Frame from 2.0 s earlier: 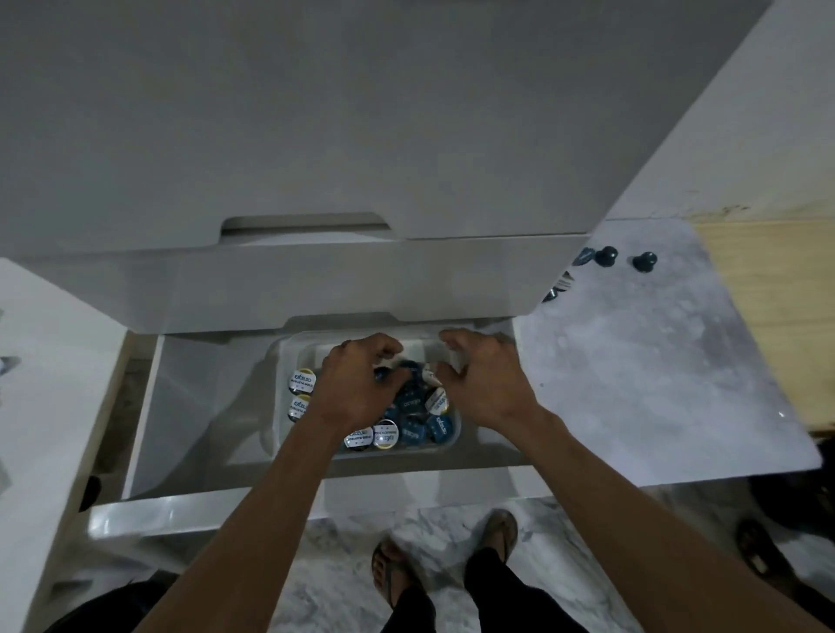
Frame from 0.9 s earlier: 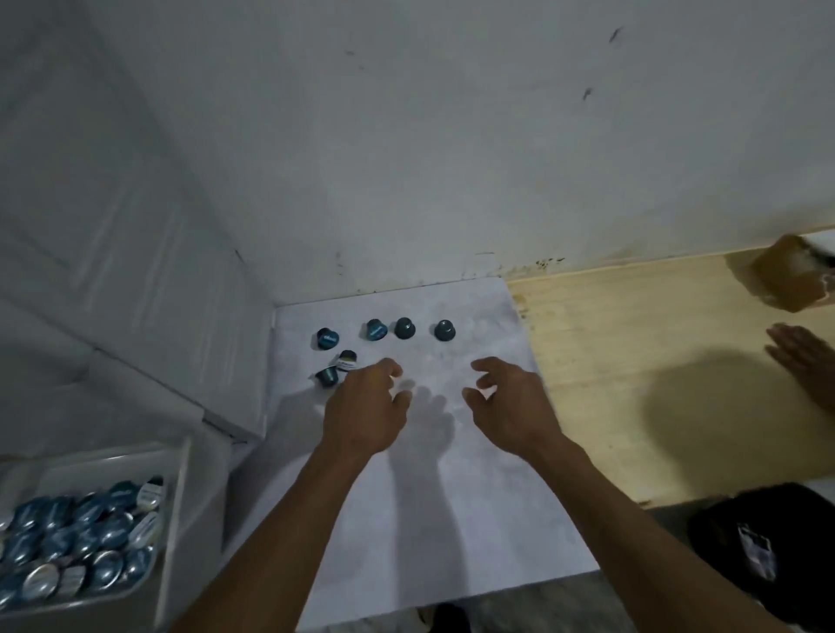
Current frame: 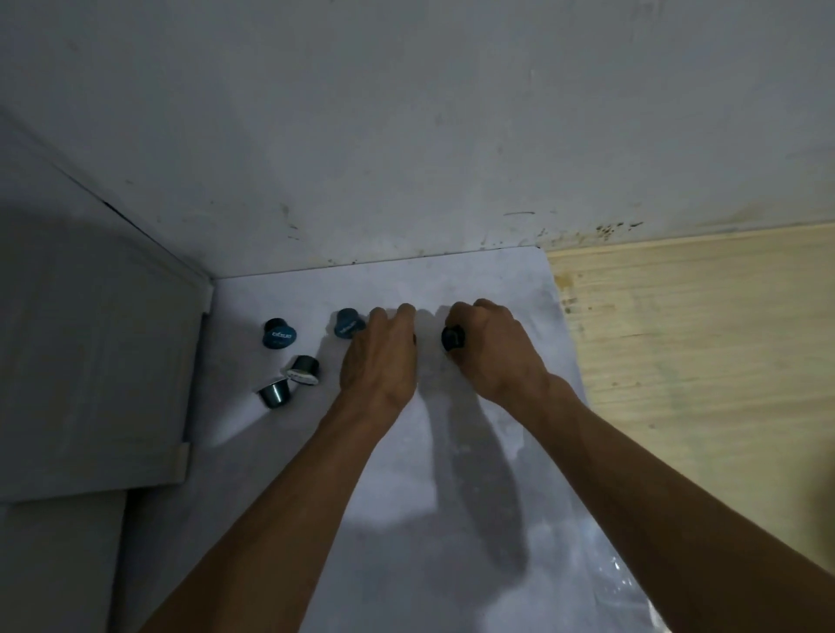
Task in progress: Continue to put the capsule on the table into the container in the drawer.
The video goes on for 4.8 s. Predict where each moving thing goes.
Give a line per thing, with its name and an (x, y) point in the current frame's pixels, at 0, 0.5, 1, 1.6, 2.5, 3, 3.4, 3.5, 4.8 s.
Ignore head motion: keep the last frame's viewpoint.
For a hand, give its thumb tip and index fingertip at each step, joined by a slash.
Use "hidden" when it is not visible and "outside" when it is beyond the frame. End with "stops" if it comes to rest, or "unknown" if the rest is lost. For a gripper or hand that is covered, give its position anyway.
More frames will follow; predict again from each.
white-lidded coffee capsule: (402, 350) (409, 371) (404, 380) (360, 587) outside outside outside outside hidden
blue coffee capsule: (453, 338) (462, 376) (461, 380) (462, 565) outside outside outside outside outside
left hand: (397, 341)/(406, 315) (426, 381)/(412, 366) (417, 395)/(401, 374) outside/(353, 606) outside outside outside outside outside
right hand: (458, 333)/(455, 328) (458, 392)/(466, 371) (460, 401)/(476, 381) (462, 623)/(484, 587) outside outside outside outside outside

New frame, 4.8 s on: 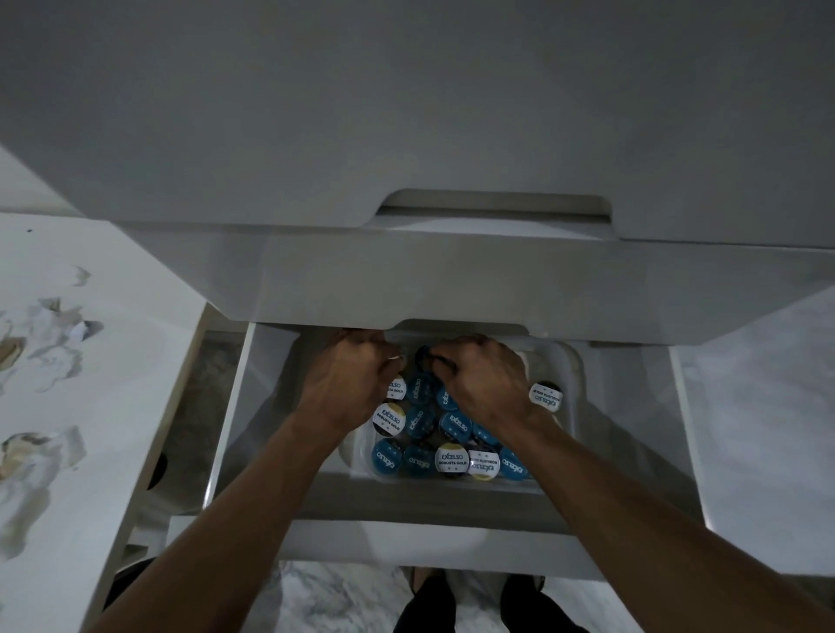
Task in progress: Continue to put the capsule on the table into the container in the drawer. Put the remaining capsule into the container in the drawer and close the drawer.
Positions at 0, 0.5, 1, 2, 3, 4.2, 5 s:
blue coffee capsule: (673, 312) (673, 312) (673, 312) (675, 311) (733, 315) (485, 473) (459, 365)
blue coffee capsule: (722, 270) (722, 270) (722, 270) (719, 277) (796, 296) (638, 453) (494, 361)
left hand: (399, 358)/(397, 358) (550, 410)/(525, 399) outside (690, 315)/(684, 307) (748, 328)/(733, 312) (499, 499)/(483, 473) (461, 381)/(462, 361)
right hand: (434, 355)/(426, 352) (585, 435)/(564, 409) outside (732, 274)/(716, 267) (802, 307)/(811, 296) (654, 490)/(660, 461) (497, 371)/(498, 354)

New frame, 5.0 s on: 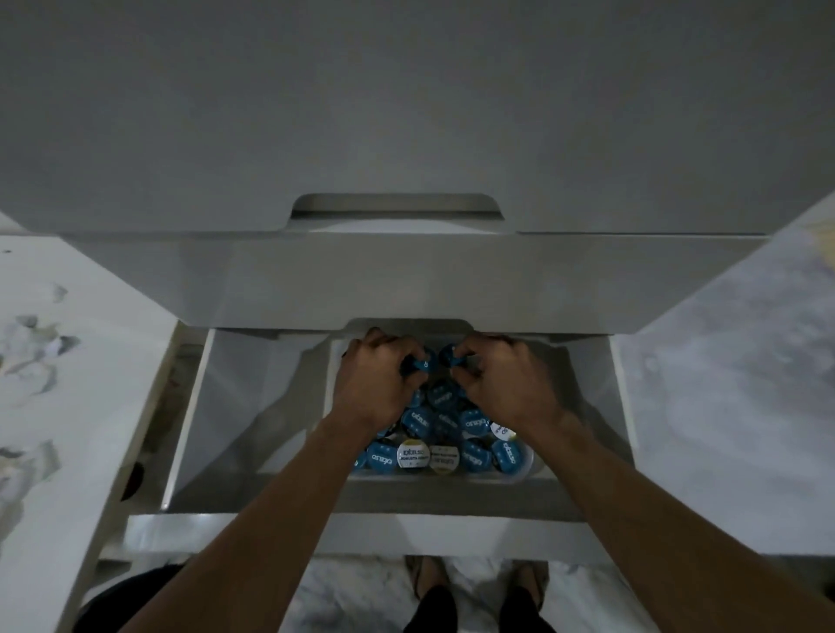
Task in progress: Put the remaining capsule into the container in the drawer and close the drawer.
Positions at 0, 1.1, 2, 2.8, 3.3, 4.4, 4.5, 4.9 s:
blue coffee capsule: (624, 265) (624, 265) (624, 265) (624, 265) (629, 266) (642, 274) (653, 275) (788, 300)
white-lidded coffee capsule: (648, 292) (648, 292) (648, 292) (648, 292) (658, 283) (677, 284) (683, 285) (795, 304)
left hand: (421, 377)/(422, 358) (418, 361)/(418, 359) (570, 403)/(564, 390) (660, 279)/(664, 256) (630, 257)/(629, 247) (659, 282)/(645, 265) (669, 285)/(659, 267) (818, 316)/(807, 281)
right hand: (454, 366)/(455, 350) (454, 365)/(453, 349) (610, 422)/(612, 393) (712, 310)/(685, 285) (667, 293)/(660, 282) (684, 295)/(689, 277) (689, 298)/(697, 279) (799, 321)/(801, 296)

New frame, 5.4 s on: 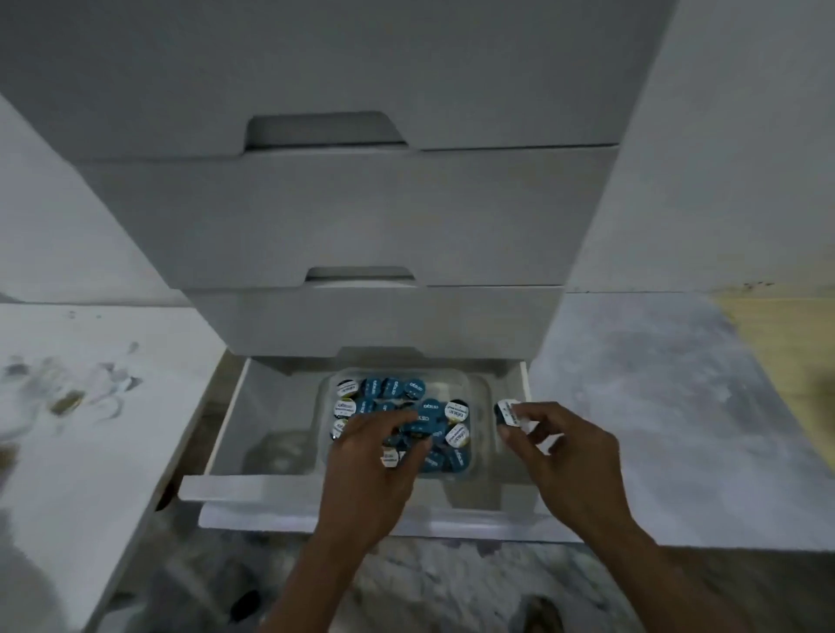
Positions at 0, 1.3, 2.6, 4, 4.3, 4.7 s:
blue coffee capsule: (429, 412) hidden (436, 383) (430, 391) stops
white-lidded coffee capsule: (508, 412) (457, 380) (456, 384) (451, 394) stops
left hand: (429, 443)/(423, 414) (432, 389)/(441, 383) (428, 402)/(428, 402) (332, 421)/(326, 400) (267, 527)/(262, 484) (308, 515)/(278, 458)
right hand: (507, 432)/(513, 416) (461, 391)/(456, 383) (462, 394)/(462, 392) (441, 434)/(449, 410) (410, 542)/(424, 500) (411, 530)/(444, 478)

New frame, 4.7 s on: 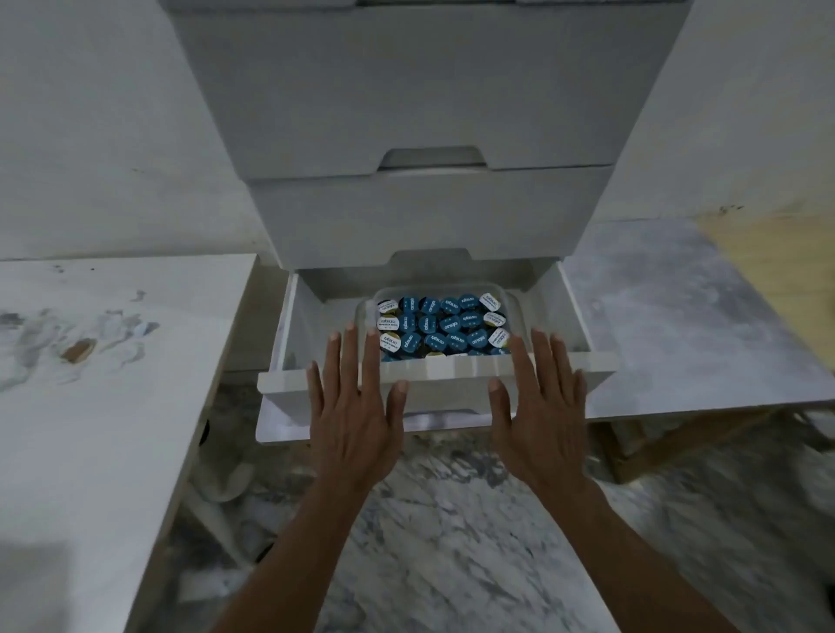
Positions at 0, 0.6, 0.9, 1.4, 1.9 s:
white plastic drawer: (437, 385) (437, 371) (435, 341) (432, 308) (431, 289)
left hand: (400, 381)/(366, 332) (401, 374)/(366, 339) (400, 340)/(367, 301) (398, 303)/(370, 265) (401, 281)/(371, 245)
right hand: (498, 381)/(522, 336) (485, 367)/(513, 329) (480, 329)/(506, 290) (473, 292)/(497, 256) (468, 270)/(495, 237)

